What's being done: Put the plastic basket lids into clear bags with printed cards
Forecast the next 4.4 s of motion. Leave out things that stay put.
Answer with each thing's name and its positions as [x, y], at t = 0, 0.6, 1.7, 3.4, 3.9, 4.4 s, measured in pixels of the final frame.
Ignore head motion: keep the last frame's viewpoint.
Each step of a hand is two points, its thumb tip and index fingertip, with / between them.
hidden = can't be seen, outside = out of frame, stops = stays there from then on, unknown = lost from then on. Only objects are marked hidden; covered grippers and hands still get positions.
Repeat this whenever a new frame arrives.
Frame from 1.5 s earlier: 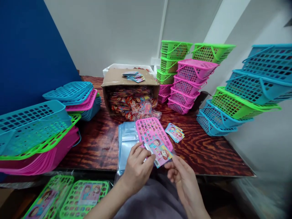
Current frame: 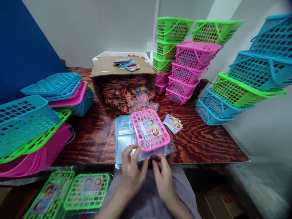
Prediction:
pink lidded basket in clear bag: [150, 131] [150, 129] [148, 128] [149, 129] [128, 154] [84, 203]
printed cartoon card: [150, 129] [150, 129] [146, 124] [148, 125] [126, 148] [83, 193]
left hand: [145, 156]/[142, 146] [134, 156]/[134, 145] [139, 158]/[146, 156] [127, 130]/[125, 127] unknown
right hand: [155, 162]/[154, 156] [154, 151]/[152, 150] [145, 147]/[144, 133] unknown

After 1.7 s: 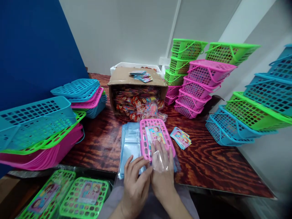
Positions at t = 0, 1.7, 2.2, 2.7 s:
pink lidded basket in clear bag: [156, 140] [158, 141] [135, 165] [89, 212]
printed cartoon card: [156, 136] [157, 136] [134, 158] [89, 200]
left hand: [145, 171]/[153, 170] [136, 139]/[133, 135] unknown

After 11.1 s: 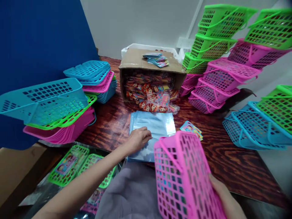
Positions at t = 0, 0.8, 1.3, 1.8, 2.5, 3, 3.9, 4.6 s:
pink lidded basket: hidden [169, 178] [158, 184] stops
left hand: [151, 137]/[150, 140] [148, 137]/[148, 139] [147, 134]/[146, 136] [148, 137]/[148, 139] [151, 133]/[148, 136] [143, 138]/[143, 139] [137, 144]/[137, 149] [139, 165]/[142, 166]

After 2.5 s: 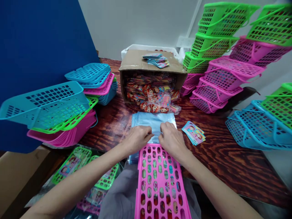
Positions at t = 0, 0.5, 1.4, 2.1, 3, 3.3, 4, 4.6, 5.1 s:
pink lidded basket: [161, 184] [161, 184] [161, 184] [161, 184] [161, 184] [162, 184] [166, 191] [167, 187] [167, 191]
clear plastic bag: [154, 128] [155, 132] [155, 133] [157, 136] [158, 135] [158, 136] [162, 144] [165, 144] [166, 147]
left hand: [153, 135]/[149, 138] [145, 140]/[145, 141] [139, 146]/[138, 151] [141, 167]/[144, 169] [150, 149]/[148, 145] [151, 152]/[150, 149] [159, 163]/[157, 153] [160, 161]/[156, 150] [158, 167]/[153, 151]
right hand: [163, 133]/[161, 132] [171, 143]/[170, 145] [176, 154]/[172, 154] [186, 165]/[179, 161] [175, 148]/[176, 153] [176, 158]/[175, 159] [186, 170]/[186, 169] [193, 165]/[192, 168] [197, 156]/[187, 147]

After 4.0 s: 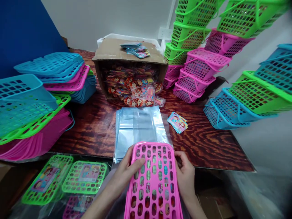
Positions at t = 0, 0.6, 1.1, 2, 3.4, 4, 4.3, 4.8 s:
pink lidded basket: [153, 182] [153, 178] [154, 182] [152, 185] [152, 185] [155, 186] [151, 184] [145, 135]
clear plastic bag: [147, 137] [150, 137] [151, 140] [148, 141] [151, 160] [153, 168] [150, 173] [144, 127]
left hand: [144, 157]/[142, 147] [144, 154]/[142, 144] [142, 160]/[138, 145] [127, 155]/[131, 144] [143, 167]/[140, 152] [143, 211]/[139, 167] outside/[140, 185] [132, 141]/[139, 144]
right hand: [171, 158]/[171, 157] [177, 152]/[176, 155] [180, 143]/[171, 137] [165, 160]/[169, 142] [179, 183]/[181, 190] [169, 174]/[171, 159] unknown

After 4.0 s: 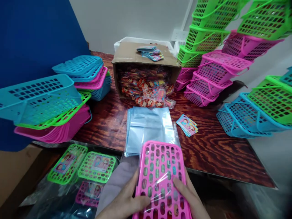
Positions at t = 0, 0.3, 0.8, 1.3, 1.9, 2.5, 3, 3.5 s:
pink lidded basket: [162, 181] [159, 179] [155, 133] [160, 134] [160, 135] [157, 138] [148, 140] [149, 140]
clear plastic bag: [161, 164] [158, 168] [154, 126] [159, 126] [159, 127] [157, 130] [155, 134] [151, 135]
left hand: [152, 199]/[147, 162] [146, 215]/[148, 178] [144, 137]/[149, 141] [152, 136]/[153, 133] [152, 135]/[153, 132] [148, 138]/[149, 136] [138, 142]/[143, 140] [139, 142]/[144, 141]

